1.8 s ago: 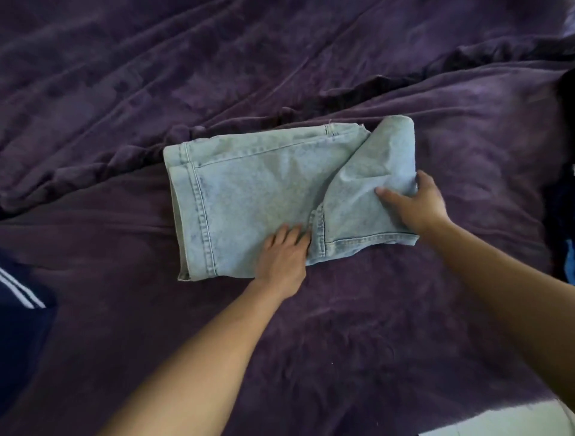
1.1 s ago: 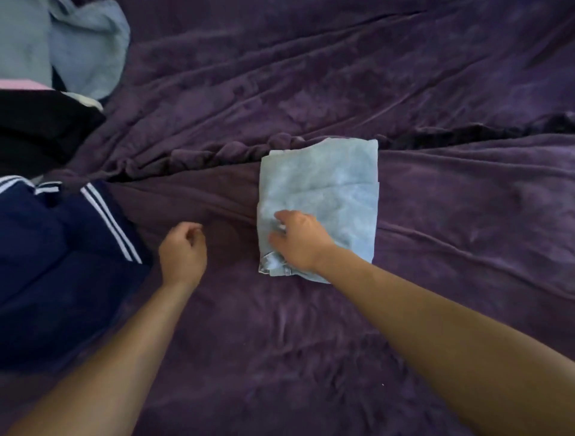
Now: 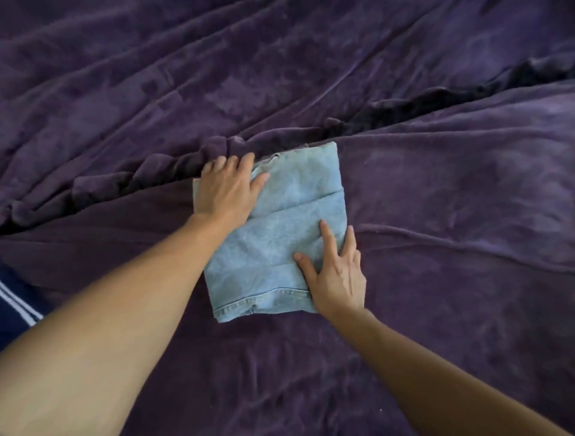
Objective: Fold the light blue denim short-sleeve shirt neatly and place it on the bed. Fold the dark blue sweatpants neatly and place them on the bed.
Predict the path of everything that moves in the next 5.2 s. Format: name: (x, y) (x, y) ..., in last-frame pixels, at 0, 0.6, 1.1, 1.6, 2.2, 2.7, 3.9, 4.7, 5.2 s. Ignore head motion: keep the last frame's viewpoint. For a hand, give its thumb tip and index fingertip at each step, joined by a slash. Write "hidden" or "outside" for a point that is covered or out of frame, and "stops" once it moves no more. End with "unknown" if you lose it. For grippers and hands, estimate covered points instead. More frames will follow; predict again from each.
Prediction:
left hand: (264, 173)/(246, 157) (426, 231)/(397, 223) outside outside outside outside unknown
right hand: (296, 253)/(324, 221) (492, 346)/(510, 285) outside outside outside outside unknown

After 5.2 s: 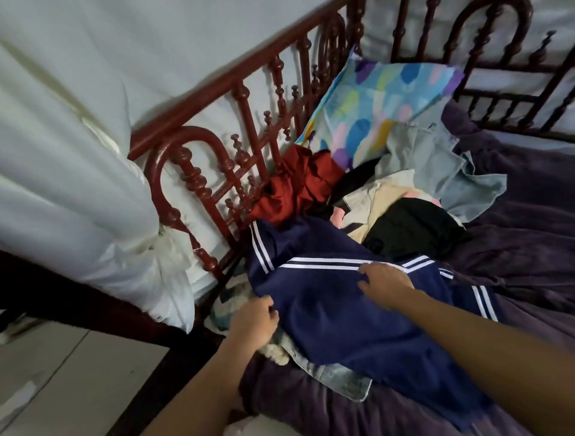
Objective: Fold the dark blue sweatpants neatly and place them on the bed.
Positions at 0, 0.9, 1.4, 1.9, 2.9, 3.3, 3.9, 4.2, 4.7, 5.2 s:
dark blue sweatpants with white stripes: (355, 310) (350, 314) (365, 346) (374, 371) hidden hidden hidden outside outside outside
left hand: (275, 307)/(271, 305) (271, 270)/(267, 272) (284, 347)/(271, 313) (294, 377)/(297, 371) unknown
right hand: (361, 280)/(359, 270) (389, 284)/(396, 289) (405, 335)/(404, 294) (423, 390)/(419, 375) unknown

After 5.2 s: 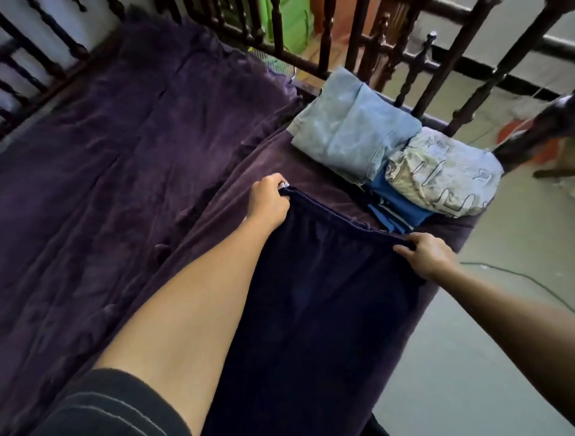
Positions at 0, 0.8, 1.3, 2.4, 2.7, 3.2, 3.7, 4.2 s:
dark blue sweatpants with white stripes: (310, 315) (262, 352) (231, 358) (188, 429) (197, 411) (160, 413) (168, 424) (226, 408)
left hand: (284, 198)/(287, 190) (159, 395)/(136, 380) (69, 371)/(62, 367) outside outside outside outside outside
right hand: (392, 245)/(401, 247) (252, 257)/(238, 239) (249, 220)/(251, 208) (141, 431)/(137, 412) outside outside outside outside/(298, 427)

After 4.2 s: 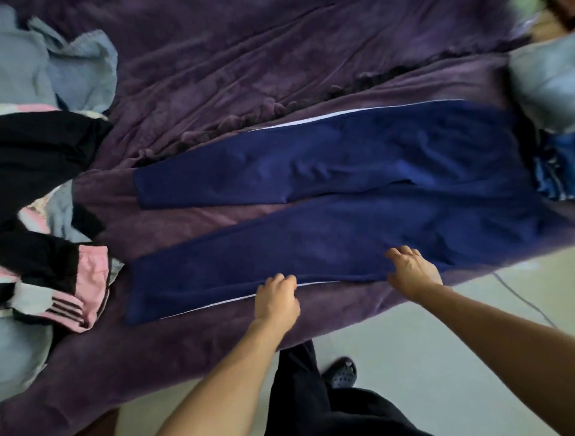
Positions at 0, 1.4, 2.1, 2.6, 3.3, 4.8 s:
dark blue sweatpants with white stripes: (341, 207) (369, 158) (352, 151) (298, 160) (258, 173) (380, 150)
left hand: (291, 293)/(293, 284) (351, 178)/(345, 175) (300, 163)/(291, 155) (194, 260)/(167, 237) (138, 232)/(138, 231) (345, 142)/(333, 132)
right hand: (393, 271)/(386, 250) (524, 133)/(532, 133) (405, 110)/(403, 96) (296, 184)/(288, 173) (248, 148)/(252, 149) (397, 151)/(398, 138)

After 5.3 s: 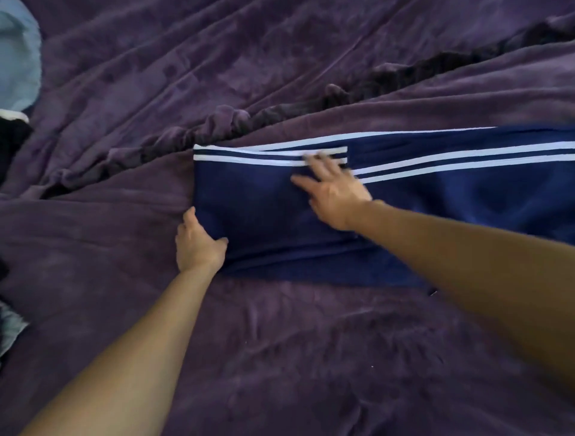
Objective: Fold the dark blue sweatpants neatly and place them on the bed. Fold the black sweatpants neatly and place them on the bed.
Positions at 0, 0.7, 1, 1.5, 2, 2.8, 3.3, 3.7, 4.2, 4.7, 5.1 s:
dark blue sweatpants with white stripes: (377, 207) outside outside outside outside outside outside outside outside outside hidden
left hand: (226, 237)/(192, 208) (433, 142)/(418, 149) outside (496, 173)/(486, 172) (426, 184)/(426, 196) outside outside outside outside outside outside
right hand: (312, 195)/(293, 169) (547, 167)/(569, 141) outside outside outside outside outside outside outside outside outside

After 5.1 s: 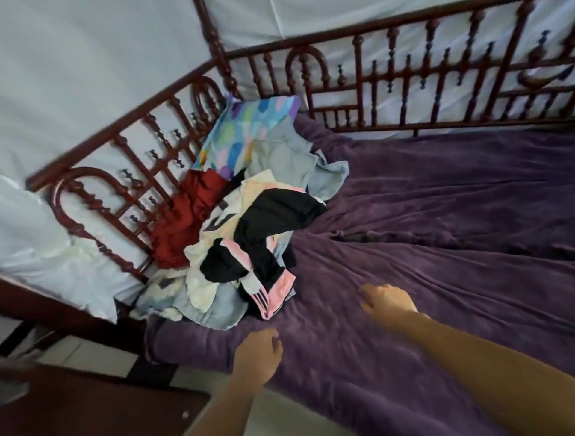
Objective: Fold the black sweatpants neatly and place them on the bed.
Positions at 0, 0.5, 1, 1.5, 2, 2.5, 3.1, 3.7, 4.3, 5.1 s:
black sweatpants with pink and white stripes: (256, 238) (256, 238) (248, 241) (249, 234) (241, 217) (246, 183) (135, 68) (107, 59) (402, 212) outside
left hand: (277, 336)/(278, 333) (203, 305)/(204, 305) (209, 268)/(209, 264) (219, 280)/(218, 279) (218, 235)/(220, 221) (176, 148)/(172, 144) outside outside (441, 74)/(436, 85) outside
right hand: (361, 299)/(362, 291) (272, 273)/(273, 270) (229, 250)/(232, 239) (240, 246)/(238, 243) (254, 164)/(238, 154) (266, 4)/outside outside outside outside outside

